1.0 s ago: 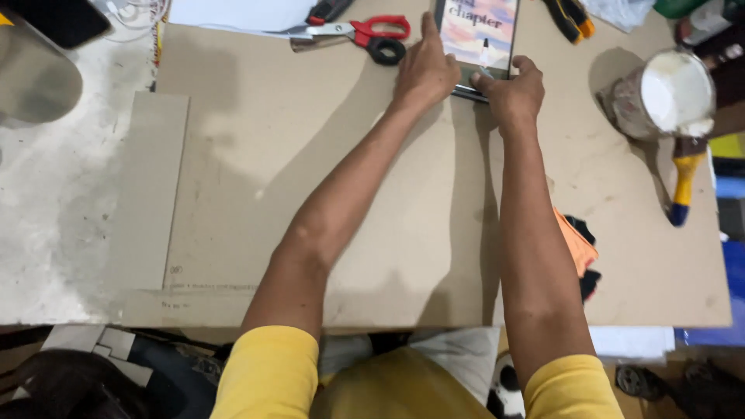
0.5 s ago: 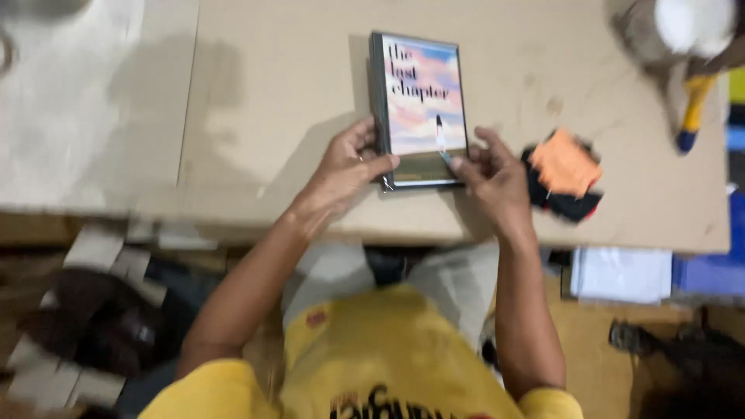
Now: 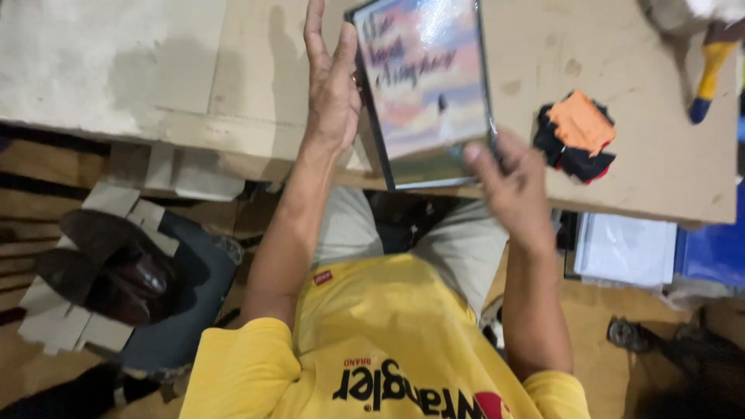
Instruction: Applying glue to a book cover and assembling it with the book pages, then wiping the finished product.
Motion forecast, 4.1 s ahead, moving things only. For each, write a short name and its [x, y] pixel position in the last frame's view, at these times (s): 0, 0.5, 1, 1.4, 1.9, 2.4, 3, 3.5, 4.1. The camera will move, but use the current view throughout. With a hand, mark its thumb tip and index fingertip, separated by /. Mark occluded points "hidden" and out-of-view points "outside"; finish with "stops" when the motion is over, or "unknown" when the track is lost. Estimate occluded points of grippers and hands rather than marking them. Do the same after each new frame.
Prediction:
hardcover book with pastel cover: [424, 88] [427, 83] [439, 74] [430, 60] [459, 138] [472, 156] [464, 176] [434, 117] [452, 92]
left hand: [347, 35]/outside [345, 29]/[356, 27] [356, 18]/[365, 20] [355, 24]/[367, 26] [407, 114]/[353, 75] [417, 132]/[393, 115] [410, 128]/[403, 101] [455, 57]/[461, 24] [461, 61]/[472, 36]
right hand: [472, 147]/[463, 145] [502, 167]/[475, 135] [452, 165]/[448, 174] [451, 168]/[446, 177] [489, 182]/[493, 166] [491, 195]/[495, 183] [541, 189]/[568, 164] [473, 171]/[468, 177] [483, 141]/[486, 185]

